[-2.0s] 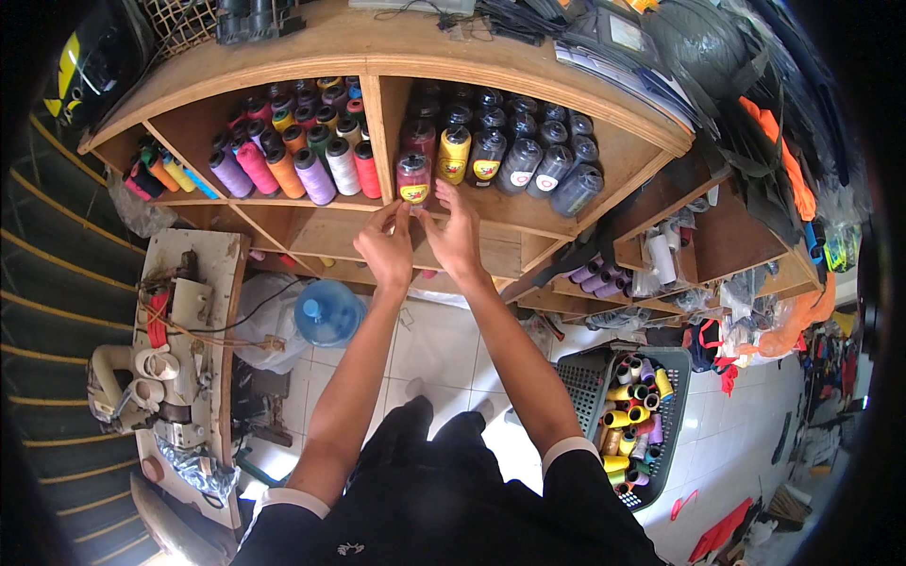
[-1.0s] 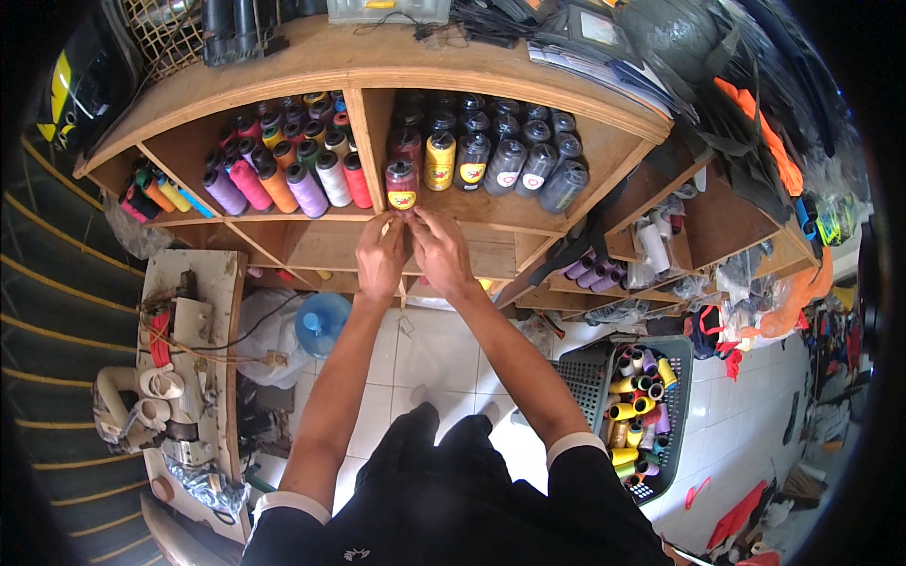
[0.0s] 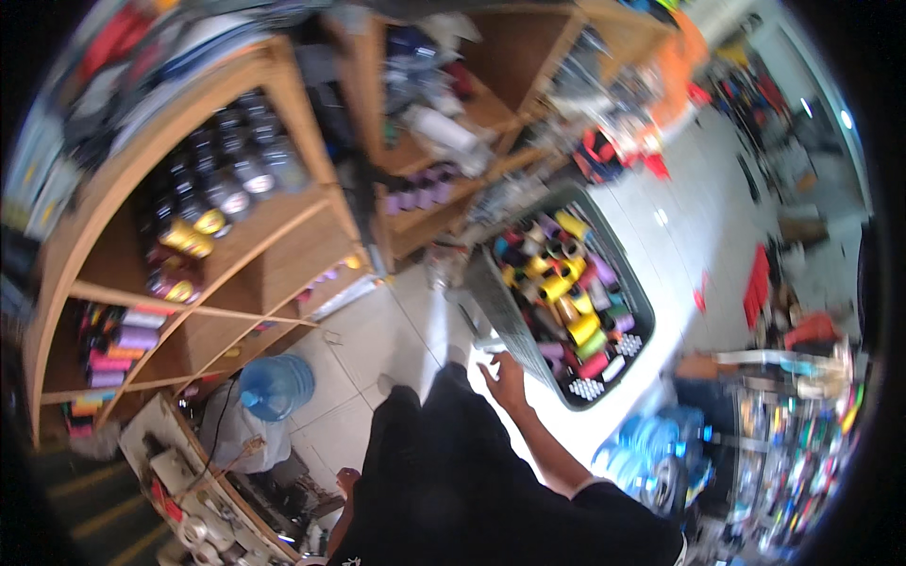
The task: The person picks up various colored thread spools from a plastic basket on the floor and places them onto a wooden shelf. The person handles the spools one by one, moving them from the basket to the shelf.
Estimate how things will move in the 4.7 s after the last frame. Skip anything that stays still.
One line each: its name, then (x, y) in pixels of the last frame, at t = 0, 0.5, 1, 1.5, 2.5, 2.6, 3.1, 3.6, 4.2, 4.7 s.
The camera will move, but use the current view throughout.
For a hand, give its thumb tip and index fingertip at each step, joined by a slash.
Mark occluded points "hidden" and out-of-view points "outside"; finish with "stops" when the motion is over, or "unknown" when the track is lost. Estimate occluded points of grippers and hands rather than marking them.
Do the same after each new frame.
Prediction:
slim yellow thread spool: hidden (506, 274) (506, 274) (506, 274) (506, 274) (506, 274) (510, 274) (540, 281) (487, 310) (384, 377)
left hand: (350, 465)/(350, 468) (346, 381)/(347, 386) (361, 455)/(358, 458) (363, 454)/(365, 458) (384, 461)/(382, 462) (384, 467)/(381, 466) (387, 416)/(388, 418) (532, 306)/(521, 285) (488, 326)/(473, 298) (403, 390)/(373, 365)
right hand: (481, 365)/(493, 359) (507, 354)/(517, 342) (519, 359)/(513, 348) (524, 328)/(522, 313) (480, 288)/(479, 285) (482, 281)/(480, 282) (512, 282)/(510, 279) (556, 322)/(566, 302) (517, 316)/(509, 294) (416, 368)/(420, 366)

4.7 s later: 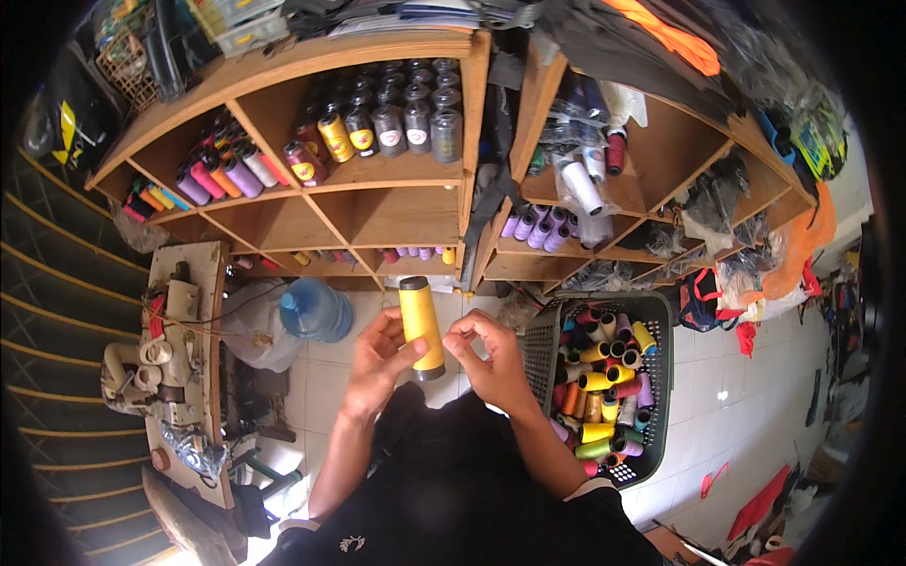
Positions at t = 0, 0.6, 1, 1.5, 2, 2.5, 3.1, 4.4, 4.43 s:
slim yellow thread spool: (420, 328) (363, 327) (350, 333) (334, 296) (374, 262) (395, 218) (366, 186) hidden hidden
left hand: (427, 346)/(419, 315) (360, 355)/(368, 317) (342, 361)/(362, 315) (336, 323)/(344, 281) (378, 282)/(371, 262) (395, 229)/(388, 217) (372, 194)/(363, 185) stops
right hand: (450, 339)/(453, 340) (389, 342)/(397, 321) (372, 347)/(361, 304) (372, 303)/(378, 284) (383, 284)/(388, 266) (403, 240)/(404, 220) (376, 190)/(373, 189) stops

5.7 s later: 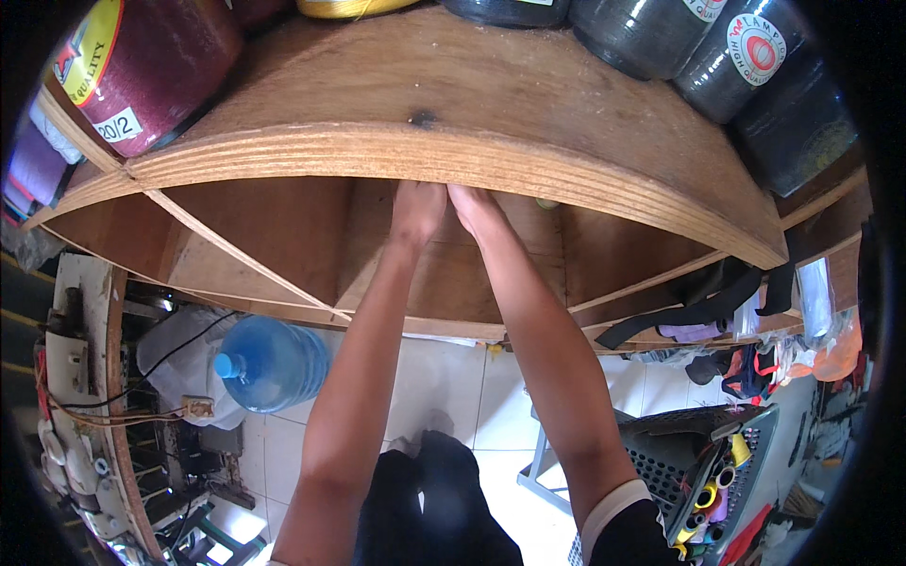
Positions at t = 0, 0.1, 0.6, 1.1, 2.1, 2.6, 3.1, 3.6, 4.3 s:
left hand: (438, 166)/(426, 159) (446, 162)/(433, 155) (429, 167)/(415, 155) (400, 177)/(403, 175) (372, 249)/(389, 228) (396, 519)/(394, 508) (317, 488)/(315, 483) (394, 535)/(386, 528) (390, 561)/(384, 554)
right hand: (446, 152)/(440, 144) (460, 150)/(450, 139) (468, 150)/(456, 137) (408, 175)/(407, 167) (419, 258)/(414, 236) (475, 531)/(482, 524) outside (638, 531)/(661, 521) (646, 516)/(656, 507)

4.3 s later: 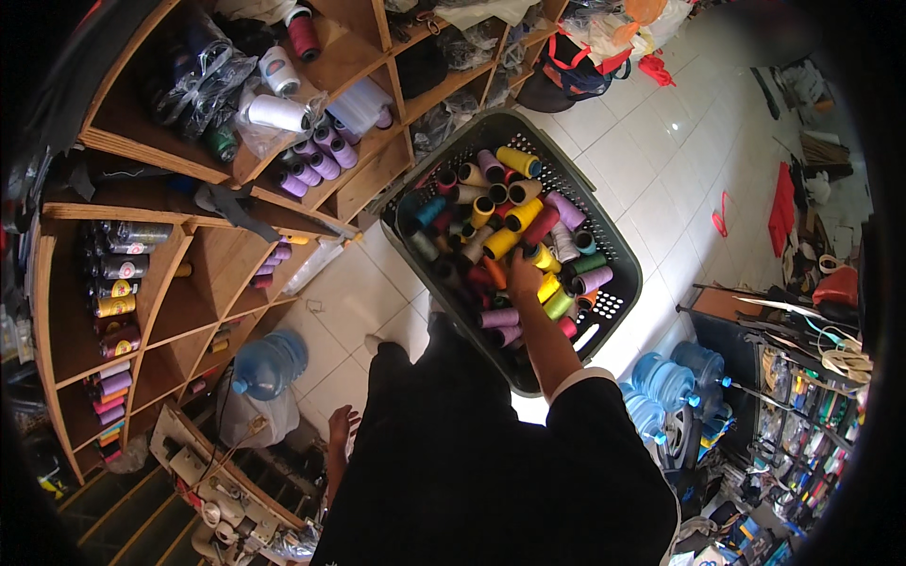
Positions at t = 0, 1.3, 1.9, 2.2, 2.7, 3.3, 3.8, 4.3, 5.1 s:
plastic-wrapped gold thread spool: (520, 259) (304, 301) (161, 335) (130, 324) stops
left hand: (347, 405)/(351, 405) (327, 327)/(305, 294) (186, 340)/(169, 333) (152, 333)/(138, 328) (153, 334)/(133, 326) (168, 338)/(146, 329) (303, 377)/(300, 376) (324, 406)/(323, 409) (336, 408)/(336, 410)
right hand: (510, 263)/(518, 250) (337, 322)/(330, 272) (192, 334)/(174, 301) (156, 320)/(140, 291) (146, 314)/(130, 292) (154, 315)/(131, 292) (294, 353)/(293, 349) (458, 340)/(465, 344) (505, 345)/(492, 306)

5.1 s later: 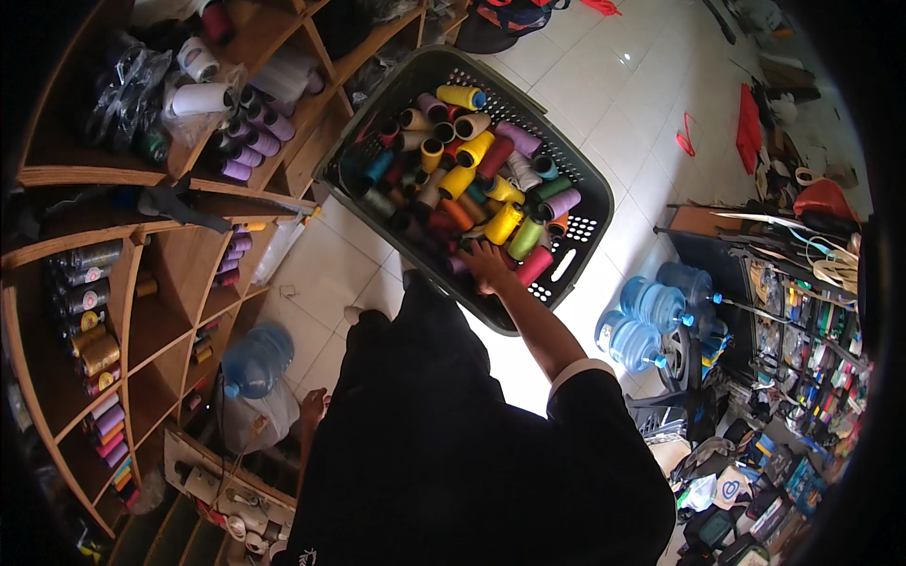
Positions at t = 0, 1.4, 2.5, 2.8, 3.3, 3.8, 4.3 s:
lavender thread spool: (460, 263) (418, 178) (284, 241) (268, 265) (236, 274) (255, 281) (241, 290)
left hand: (324, 388)/(325, 390) (351, 391)/(353, 395) (295, 260)/(288, 224) (275, 298)/(269, 244) (298, 311)/(231, 264) (295, 335)/(254, 265) (269, 327)/(254, 270)
right hand: (482, 288)/(461, 251) (396, 188)/(431, 174) (344, 257)/(334, 220) (320, 262)/(325, 253) (329, 260)/(335, 243) (314, 263)/(330, 258) (294, 282)/(311, 263)

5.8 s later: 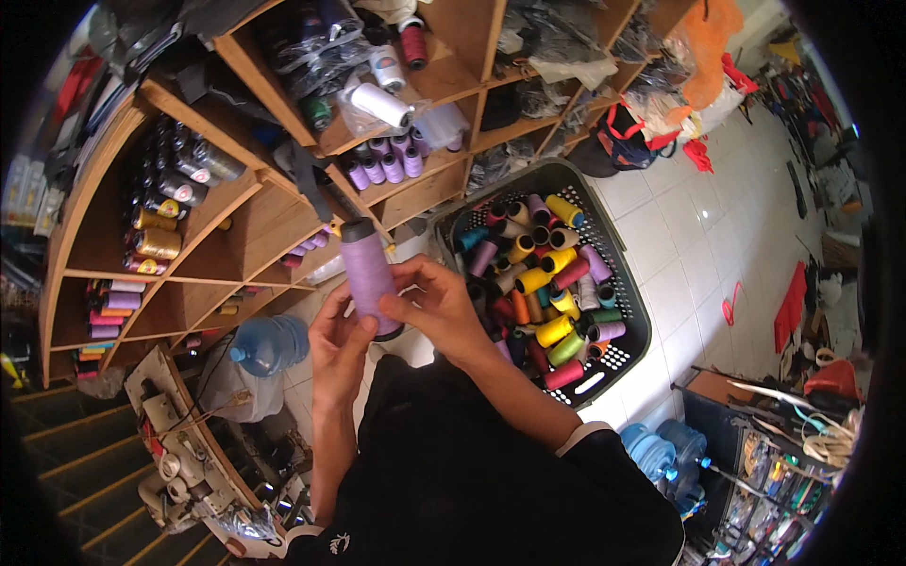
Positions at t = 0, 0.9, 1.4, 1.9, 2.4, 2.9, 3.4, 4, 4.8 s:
lavender thread spool: (371, 279) (283, 286) (239, 308) (226, 327) (234, 311) (262, 259) (244, 216) (241, 203) hidden
left hand: (370, 317)/(363, 278) (298, 345)/(290, 289) (288, 365)/(232, 315) (249, 366)/(224, 332) (240, 330)/(227, 316) (268, 273)/(256, 262) (244, 222)/(239, 221) (245, 206)/(238, 199) (248, 205)/(248, 198)
right hand: (382, 305)/(386, 277) (317, 339)/(307, 307) (278, 346)/(267, 335) (254, 347)/(245, 325) (249, 325)/(239, 303) (272, 265)/(270, 252) (254, 219)/(250, 209) (240, 198)/(237, 186) (268, 171)/(256, 175)

